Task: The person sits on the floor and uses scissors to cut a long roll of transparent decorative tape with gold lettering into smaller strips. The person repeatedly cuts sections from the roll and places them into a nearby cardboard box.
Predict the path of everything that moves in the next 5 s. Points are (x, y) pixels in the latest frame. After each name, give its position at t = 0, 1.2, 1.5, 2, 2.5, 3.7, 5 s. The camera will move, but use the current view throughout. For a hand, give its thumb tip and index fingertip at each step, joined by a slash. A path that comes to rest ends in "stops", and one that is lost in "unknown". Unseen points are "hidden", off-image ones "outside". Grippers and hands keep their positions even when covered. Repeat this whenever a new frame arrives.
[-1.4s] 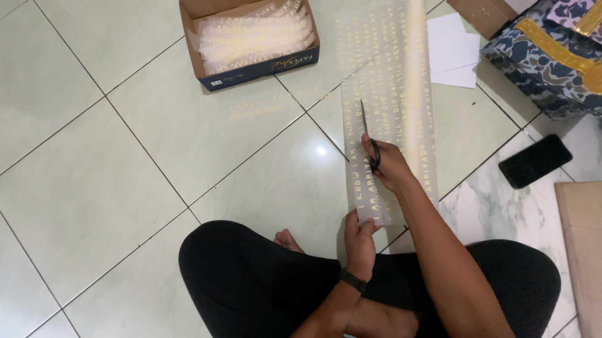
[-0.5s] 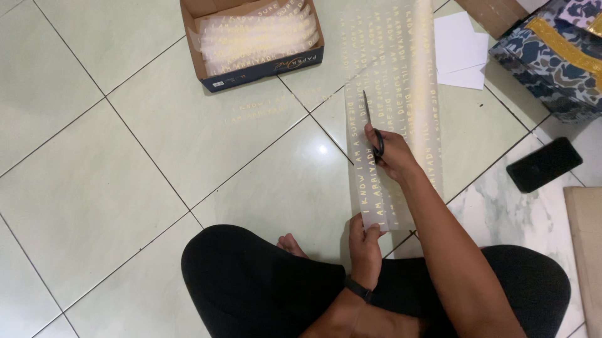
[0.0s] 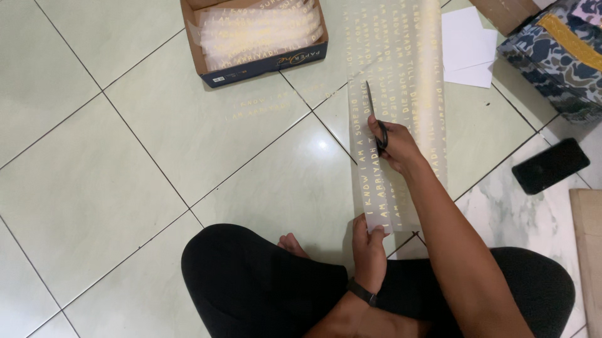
black-handled scissors: (375, 122) (372, 101) (370, 97) (369, 88) (368, 82) (367, 71) (363, 46)
right hand: (367, 113)/(380, 135) (364, 92)/(375, 114) (362, 88)/(377, 111) (360, 79)/(378, 103) (361, 73)/(378, 96) (357, 63)/(377, 84) (355, 37)/(373, 60)

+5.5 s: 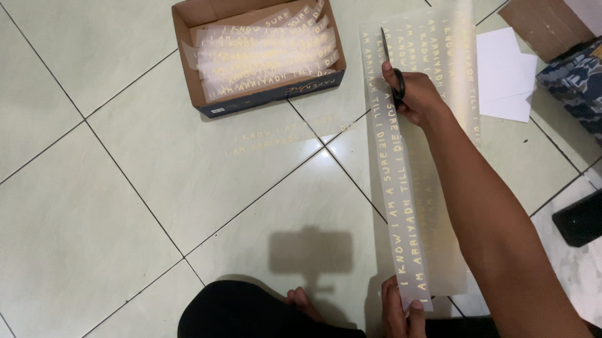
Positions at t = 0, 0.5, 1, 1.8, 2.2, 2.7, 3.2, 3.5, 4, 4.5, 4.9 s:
black-handled scissors: (391, 69) (391, 61) (388, 43) (463, 255) (462, 288) outside outside outside outside outside outside
roll of transparent tape with gold lettering: (461, 127) (458, 121) (461, 117) outside stops
gold-lettered tape strip: hidden hidden hidden (408, 253) outside outside outside outside outside outside outside
gold-lettered tape strip: hidden hidden hidden (374, 117) (434, 298) outside outside outside outside outside outside
left hand: (418, 303)/(416, 284) (416, 302)/(415, 285) (415, 301)/(409, 282) (421, 325)/(414, 284) outside outside outside outside outside outside outside
right hand: (382, 58)/(405, 85) (381, 50)/(404, 77) (376, 33)/(402, 58) (446, 267)/(442, 249) (447, 292)/(441, 269) outside outside outside outside outside outside

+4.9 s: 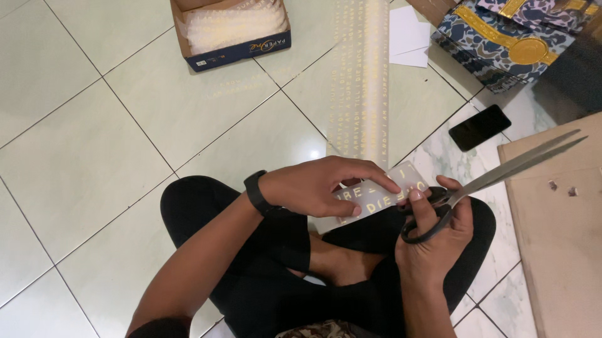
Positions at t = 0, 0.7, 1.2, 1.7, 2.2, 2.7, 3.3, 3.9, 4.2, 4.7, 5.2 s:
black-handled scissors: (463, 192) (425, 269) (422, 267) (424, 268) (423, 272) (424, 271) (421, 270) (420, 271) stops
gold-lettered tape strip: (339, 211) (314, 226) (341, 231) (337, 236) (344, 236) (349, 237) (344, 235) (348, 233) (348, 234) (347, 237) (347, 239)
gold-lettered tape strip: (412, 178) (399, 174) (404, 194) (412, 198) (418, 198) (421, 193) (417, 191) (422, 191) (426, 192) (424, 198) (425, 200)
left hand: (361, 207)/(397, 192) (353, 217)/(396, 171) (344, 242)/(405, 193) (343, 237)/(406, 196) (347, 245)/(410, 199) (352, 242)/(416, 199) (345, 244)/(412, 197) (349, 242)/(414, 198) (349, 241)/(415, 201) (346, 245)/(415, 203) (348, 249)/(417, 208)
right hand: (416, 190)/(437, 179) (443, 313)/(406, 284) (439, 304)/(399, 279) (450, 307)/(403, 283) (432, 311)/(401, 285) (447, 312)/(401, 284) (411, 314)/(401, 284) (427, 324)/(402, 284) (424, 320)/(403, 286) (416, 314)/(404, 292) (421, 315)/(405, 295)

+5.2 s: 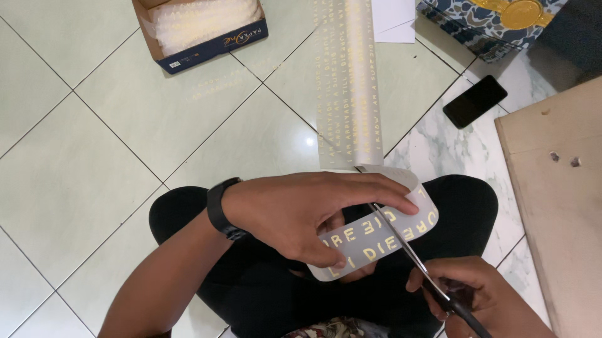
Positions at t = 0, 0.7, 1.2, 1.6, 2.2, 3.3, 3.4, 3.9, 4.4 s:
black-handled scissors: (422, 269) (412, 277) (405, 264) (383, 247) (386, 249) (381, 251) (382, 251) (377, 257) (376, 260)
gold-lettered tape strip: (339, 252) (321, 241) (321, 215) (348, 202) (327, 180) (319, 180) stops
gold-lettered tape strip: (419, 202) (402, 202) (386, 215) (374, 194) (376, 191) (373, 198) (375, 198) (367, 206) (354, 207)
left hand: (341, 262)/(411, 210) (328, 251)/(404, 224) (337, 223)/(394, 193) (336, 223)/(344, 232) (344, 194)/(347, 202) (341, 204)/(331, 215) (340, 206)/(328, 219) (336, 210)/(327, 217) (335, 217)/(330, 220)
right hand: (426, 312)/(408, 289) (414, 309)/(401, 303) (423, 307)/(391, 287) (390, 277)/(368, 265) (392, 288)/(370, 263) (395, 304)/(370, 273) (398, 308)/(372, 274) (391, 307)/(367, 278) (389, 305)/(367, 279)

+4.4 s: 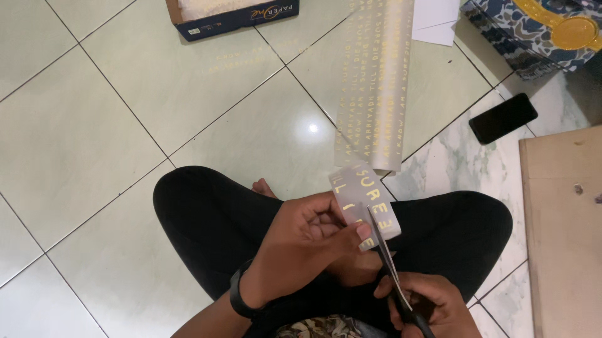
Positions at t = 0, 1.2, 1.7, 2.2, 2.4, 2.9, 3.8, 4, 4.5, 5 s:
black-handled scissors: (393, 275) (398, 276) (397, 274) (396, 271) (398, 269) (410, 281) (421, 305) (423, 306) (417, 287) (415, 284)
gold-lettered tape strip: (352, 191) (357, 191) (352, 192) (349, 191) (347, 190) (360, 202) (353, 237) (352, 238) (353, 241) (353, 243)
gold-lettered tape strip: (389, 223) (400, 235) (402, 238) (404, 241) (404, 239) (410, 231) (412, 229) (402, 242) (405, 223) (406, 221)
left hand: (368, 231)/(360, 232) (370, 229)/(360, 229) (371, 235)/(371, 219) (372, 241)/(375, 217) (371, 242)/(372, 222) (356, 217)/(353, 156) (388, 266)/(390, 195) (391, 266)/(389, 193) (395, 262)/(390, 193) (392, 257)/(395, 186)
right hand: (406, 327)/(379, 292) (409, 335)/(380, 289) (409, 331)/(377, 287) (411, 328)/(375, 284) (408, 323)/(374, 283) (422, 332)/(380, 291) outside/(377, 294) outside/(377, 299) outside/(376, 299) (414, 336)/(379, 287)

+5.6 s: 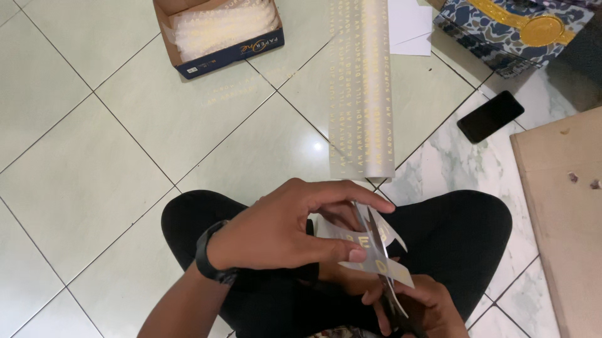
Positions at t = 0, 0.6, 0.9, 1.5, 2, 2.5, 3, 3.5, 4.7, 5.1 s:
black-handled scissors: (386, 272) (391, 276) (444, 241) (413, 157) (411, 163) stops
gold-lettered tape strip: (340, 246) (344, 263) (350, 240) (349, 192) (358, 193) (381, 162) (362, 145) (342, 261) (375, 243) (408, 231)
gold-lettered tape strip: (384, 228) (388, 241) (383, 208) (372, 145) (379, 119) (310, 136) (261, 142) (264, 167) (352, 232) (337, 194)
left hand: (363, 254)/(389, 207) (367, 261)/(388, 232) (369, 232)/(381, 205) (370, 171)/(367, 138) (383, 153)/(375, 110) (318, 193)/(307, 130) (252, 132)/(258, 133) (248, 172)/(250, 143) (327, 206)/(330, 215) (304, 181)/(303, 174)
right hand: (405, 332)/(391, 279) (384, 322)/(389, 289) (426, 288)/(420, 247) (411, 177)/(424, 164) (366, 188)/(370, 177) (393, 154)/(399, 145) (368, 141)/(373, 143) (352, 212)/(351, 202) (366, 252)/(365, 248) (414, 248)/(402, 232)

